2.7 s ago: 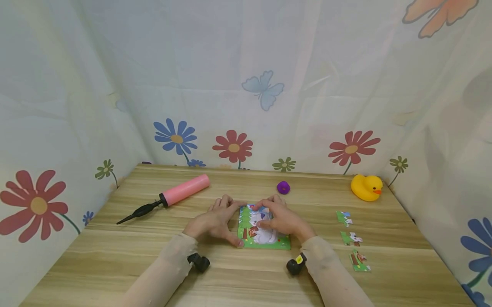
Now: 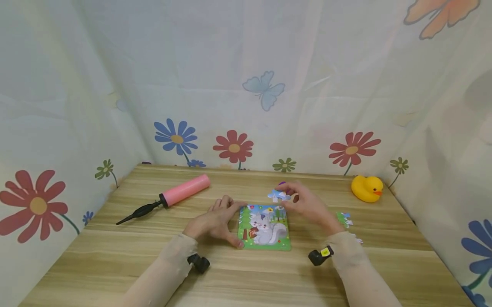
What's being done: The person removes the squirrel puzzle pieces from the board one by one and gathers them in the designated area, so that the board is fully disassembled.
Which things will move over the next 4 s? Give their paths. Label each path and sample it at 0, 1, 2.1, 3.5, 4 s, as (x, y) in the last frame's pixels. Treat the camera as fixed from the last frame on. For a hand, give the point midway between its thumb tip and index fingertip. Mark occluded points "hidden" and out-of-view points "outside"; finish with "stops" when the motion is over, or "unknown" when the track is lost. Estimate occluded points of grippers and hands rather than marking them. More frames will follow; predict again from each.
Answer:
blue sky puzzle piece with squirrel ear: (278, 196) (315, 195) (321, 215) stops
right hand: (272, 196) (308, 194) (313, 213) stops

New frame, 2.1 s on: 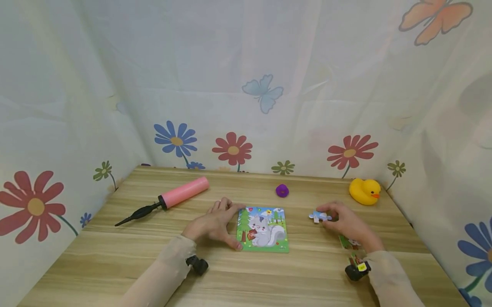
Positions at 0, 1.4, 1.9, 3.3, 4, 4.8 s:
right hand: (312, 215) (310, 217) (309, 217) (280, 190) (264, 199) (260, 218)

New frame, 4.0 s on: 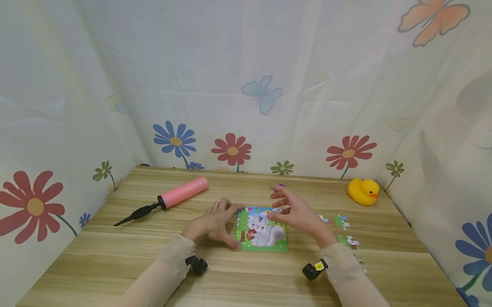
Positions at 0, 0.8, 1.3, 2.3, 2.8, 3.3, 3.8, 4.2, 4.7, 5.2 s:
squirrel face puzzle piece: (260, 227) (260, 227) (260, 227) (261, 226) (260, 226) (261, 226) (261, 225) (261, 225) (262, 219) (272, 207)
right hand: (263, 199) (259, 218) (258, 224) (257, 225) (257, 225) (258, 224) (258, 223) (258, 222) (258, 216) (267, 204)

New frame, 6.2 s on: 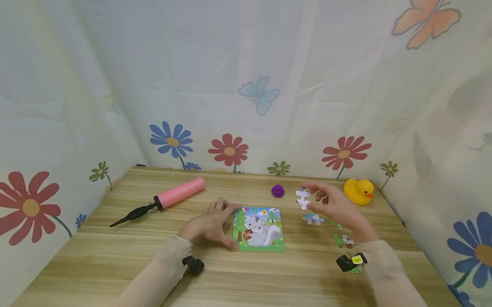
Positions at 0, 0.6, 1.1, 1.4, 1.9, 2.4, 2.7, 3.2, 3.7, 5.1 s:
squirrel face puzzle piece: (303, 198) (313, 214) (317, 231) (317, 238) stops
right hand: (298, 196) (307, 210) (309, 226) (310, 232) (310, 235) (310, 235) (310, 235) (310, 234) (309, 226) (271, 196)

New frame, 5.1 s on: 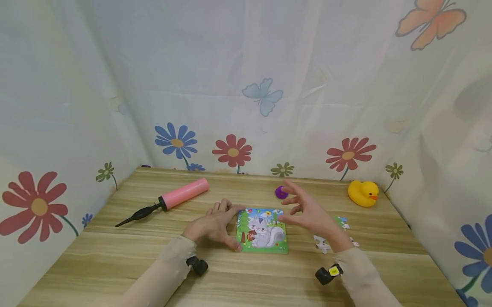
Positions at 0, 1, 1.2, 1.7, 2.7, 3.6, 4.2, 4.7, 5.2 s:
squirrel body puzzle piece: (261, 241) (261, 241) (261, 241) (262, 241) (261, 240) (262, 240) (269, 226) (289, 216) (309, 212)
right hand: (275, 197) (257, 228) (257, 234) (256, 238) (255, 239) (256, 238) (263, 226) (281, 215) (300, 212)

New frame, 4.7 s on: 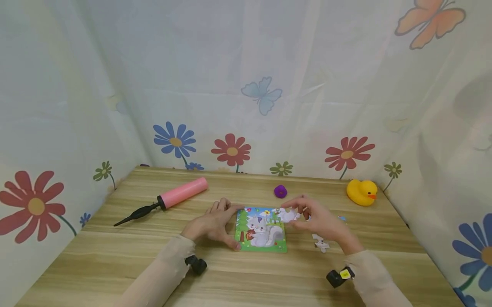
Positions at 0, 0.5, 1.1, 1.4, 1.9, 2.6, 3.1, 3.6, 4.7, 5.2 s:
squirrel body puzzle piece: (288, 215) (309, 211) (323, 227) (327, 242) (327, 261) (327, 264) stops
right hand: (280, 214) (299, 211) (314, 224) (317, 237) (317, 255) (317, 260) (317, 260) (317, 260) (315, 210) (292, 193)

